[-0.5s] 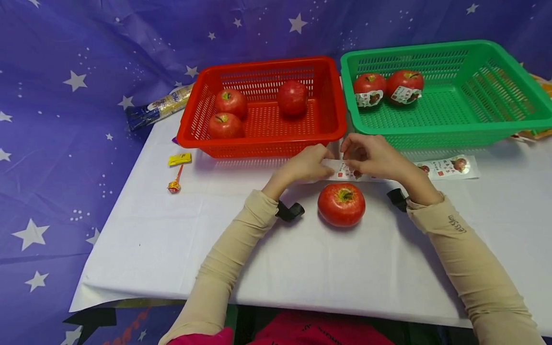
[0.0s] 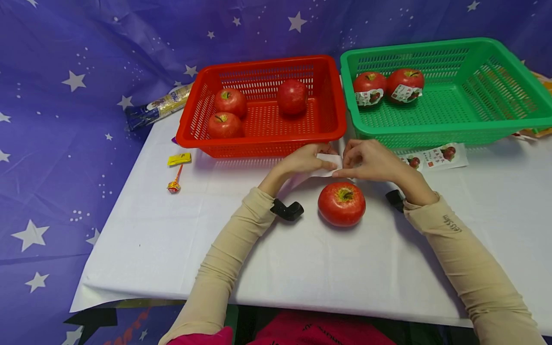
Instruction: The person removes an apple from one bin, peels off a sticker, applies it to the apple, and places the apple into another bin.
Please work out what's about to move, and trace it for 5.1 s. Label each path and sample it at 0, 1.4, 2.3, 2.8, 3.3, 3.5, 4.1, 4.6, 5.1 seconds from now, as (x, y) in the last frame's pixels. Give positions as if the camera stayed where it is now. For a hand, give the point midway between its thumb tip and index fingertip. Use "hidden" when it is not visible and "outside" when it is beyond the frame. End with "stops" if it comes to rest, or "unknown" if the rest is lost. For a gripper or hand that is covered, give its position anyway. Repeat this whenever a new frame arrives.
red apple: (342, 204) (342, 204) (342, 204) (342, 204) (342, 204) (342, 204) (346, 207) (341, 184) (341, 182)
long white sticker backing strip: (407, 162) (392, 147) (383, 145) (339, 170) (373, 173) (374, 173) (397, 169) stops
white apple-print sticker: hidden (342, 167) (344, 170) (361, 173) (353, 158) (355, 154) (373, 166) (359, 179) (356, 182)
left hand: (336, 162) (337, 174) (338, 172) (325, 169) (341, 166) (343, 167) (350, 213) (351, 175) (346, 185)
right hand: (342, 176) (347, 177) (349, 175) (371, 171) (351, 163) (346, 160) (361, 164) (349, 179) (344, 176)

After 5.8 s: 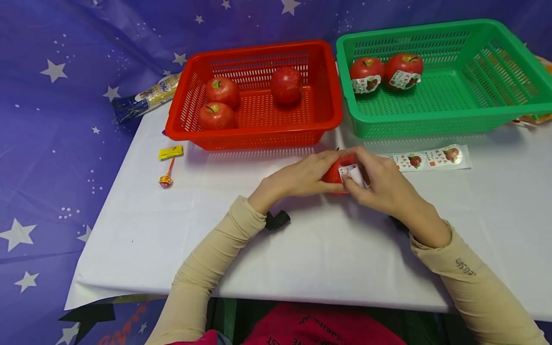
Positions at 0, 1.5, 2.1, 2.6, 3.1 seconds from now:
right hand: (345, 168) (361, 165) (360, 168) (349, 174) (349, 178)

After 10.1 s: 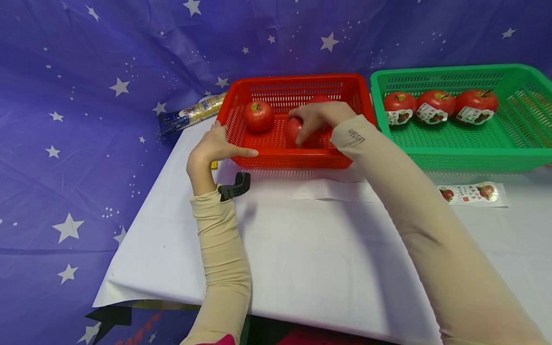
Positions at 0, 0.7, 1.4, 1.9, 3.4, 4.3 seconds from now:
red apple: (299, 131) (305, 139) (338, 216) (339, 217) (365, 226) (364, 226)
long white sticker backing strip: (444, 195) (444, 195) (444, 195) (444, 195) (395, 191) (398, 192)
left hand: (241, 136) (240, 144) (240, 147) (267, 133) (370, 221) (359, 194)
right hand: (289, 132) (296, 146) (330, 223) (333, 222) (401, 188) (402, 190)

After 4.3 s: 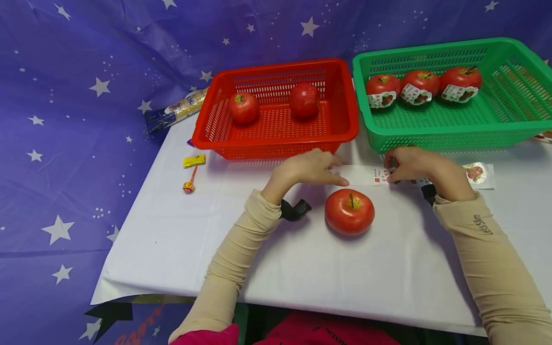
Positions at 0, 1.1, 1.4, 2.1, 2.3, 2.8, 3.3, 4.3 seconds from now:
long white sticker backing strip: (379, 176) (374, 182) (368, 178) (356, 173) (353, 169) (352, 171) (352, 174) (351, 178)
white apple-print sticker: (385, 175) (370, 182) (367, 176) (359, 172) (356, 168) (355, 170) (356, 172) (354, 179)
left hand: (342, 181) (353, 179) (353, 173) stops
right hand: (387, 175) (364, 171) (363, 170) (362, 181) (361, 184) (360, 183) stops

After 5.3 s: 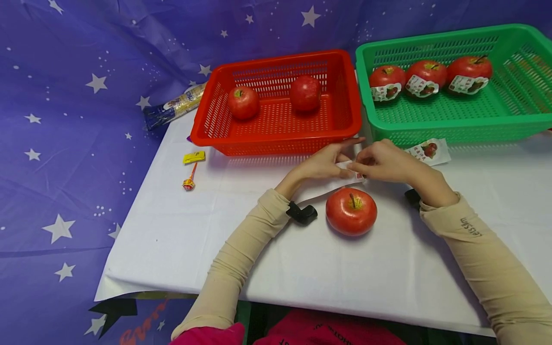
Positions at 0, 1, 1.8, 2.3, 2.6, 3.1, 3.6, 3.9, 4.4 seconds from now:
long white sticker backing strip: (354, 175) (353, 176) (356, 177) (355, 177) (355, 175) (353, 171) (351, 167) (344, 167) (348, 170)
white apple-print sticker: (358, 175) hidden (361, 178) (360, 177) (359, 174) (358, 169) (359, 166) (353, 164) (374, 163)
left hand: (359, 157) (360, 157) (360, 159) (360, 161) (364, 158) (360, 155) (352, 156) (342, 162) (325, 168)
right hand: (354, 173) (354, 173) (355, 173) (359, 173) (360, 169) (359, 166) (359, 163) (355, 168) (396, 159)

